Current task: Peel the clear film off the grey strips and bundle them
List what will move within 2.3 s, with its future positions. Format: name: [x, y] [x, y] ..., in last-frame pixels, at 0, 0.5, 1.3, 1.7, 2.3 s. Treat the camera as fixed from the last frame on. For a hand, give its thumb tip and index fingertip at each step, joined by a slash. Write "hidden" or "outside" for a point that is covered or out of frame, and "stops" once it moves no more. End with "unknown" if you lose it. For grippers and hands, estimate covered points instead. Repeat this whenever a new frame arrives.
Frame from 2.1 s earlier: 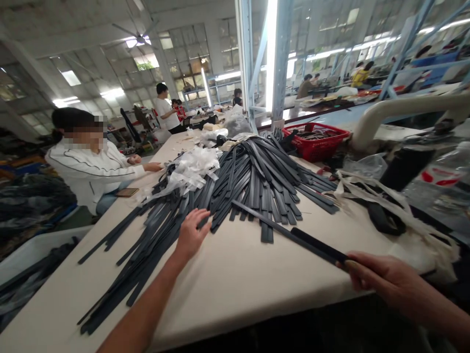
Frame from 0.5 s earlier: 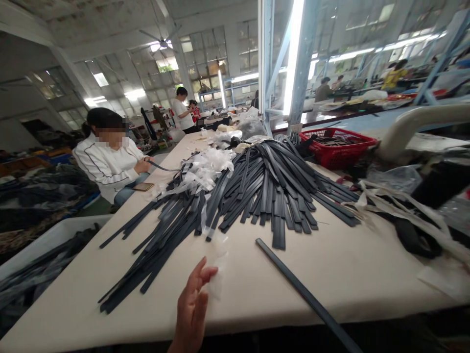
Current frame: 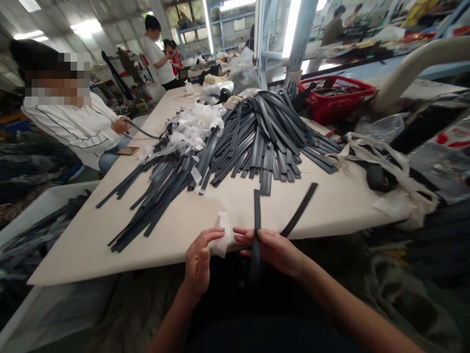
dark grey strip: [255, 275] [229, 216] [275, 248] [272, 251] [284, 270]
clear plastic film sleeve: [223, 227] [221, 206] [214, 201] [215, 198] [222, 207]
left hand: [203, 248]/[222, 237] [224, 241]/[221, 232] [231, 216]/[232, 219] [234, 210]/[236, 218] [257, 245]/[257, 248]
right hand: [259, 234]/[247, 241] [229, 223]/[222, 225] [280, 255]/[277, 267] [276, 259]/[275, 269] [289, 279]/[278, 266]

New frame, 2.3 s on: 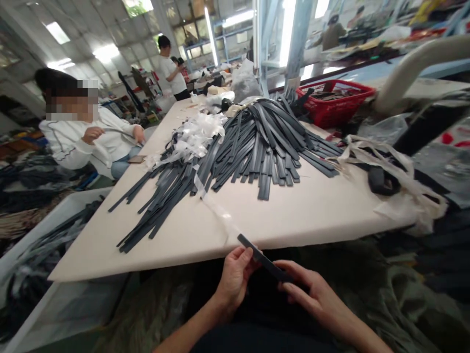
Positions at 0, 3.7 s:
dark grey strip: [279, 274] [294, 342]
clear plastic film sleeve: [219, 211] [269, 334]
left hand: [252, 248]/[253, 251] [215, 220]/[223, 214]

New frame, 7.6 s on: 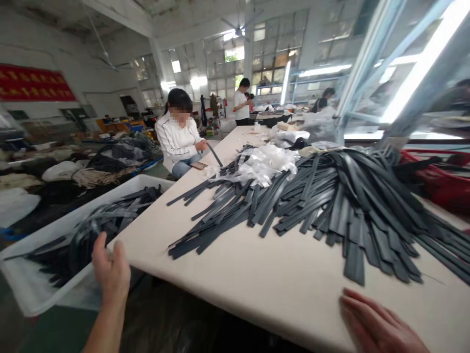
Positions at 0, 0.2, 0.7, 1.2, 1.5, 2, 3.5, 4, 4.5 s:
clear plastic film sleeve: hidden hidden hidden [264, 174] [269, 197] [264, 245] hidden [204, 192] [207, 248]
left hand: [122, 242]/[106, 235] [193, 207]/[192, 200] [263, 188]/[265, 182] [269, 188]/[269, 190] [273, 217]/[271, 217] [266, 276]/[280, 278] unknown

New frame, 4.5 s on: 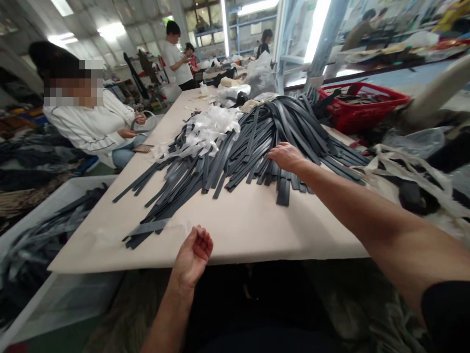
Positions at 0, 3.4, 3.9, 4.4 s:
clear plastic film sleeve: [154, 227] [186, 269] [179, 273] [198, 334]
dark grey strip: [275, 147] [226, 275] [219, 283] [216, 336]
left hand: [196, 230]/[197, 229] [244, 282]/[249, 277] [230, 286]/[240, 273] [70, 275]/[86, 257]

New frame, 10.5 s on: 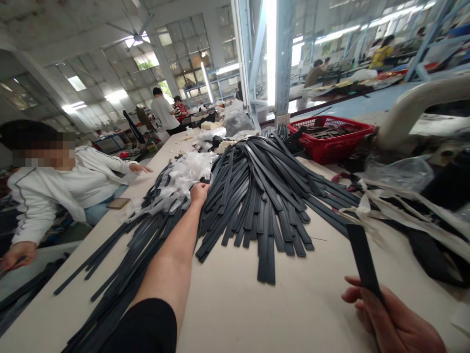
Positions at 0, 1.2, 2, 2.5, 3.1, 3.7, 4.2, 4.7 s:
dark grey strip: [369, 275] [222, 305] [295, 347] outside outside outside outside hidden
clear plastic film sleeve: [198, 180] [213, 288] [224, 298] [234, 272] [237, 279] [236, 326] outside outside
left hand: [209, 182]/[208, 186] outside outside [241, 326]/[247, 333] outside outside unknown
right hand: [356, 292]/[345, 282] [215, 319]/[209, 326] outside outside outside unknown

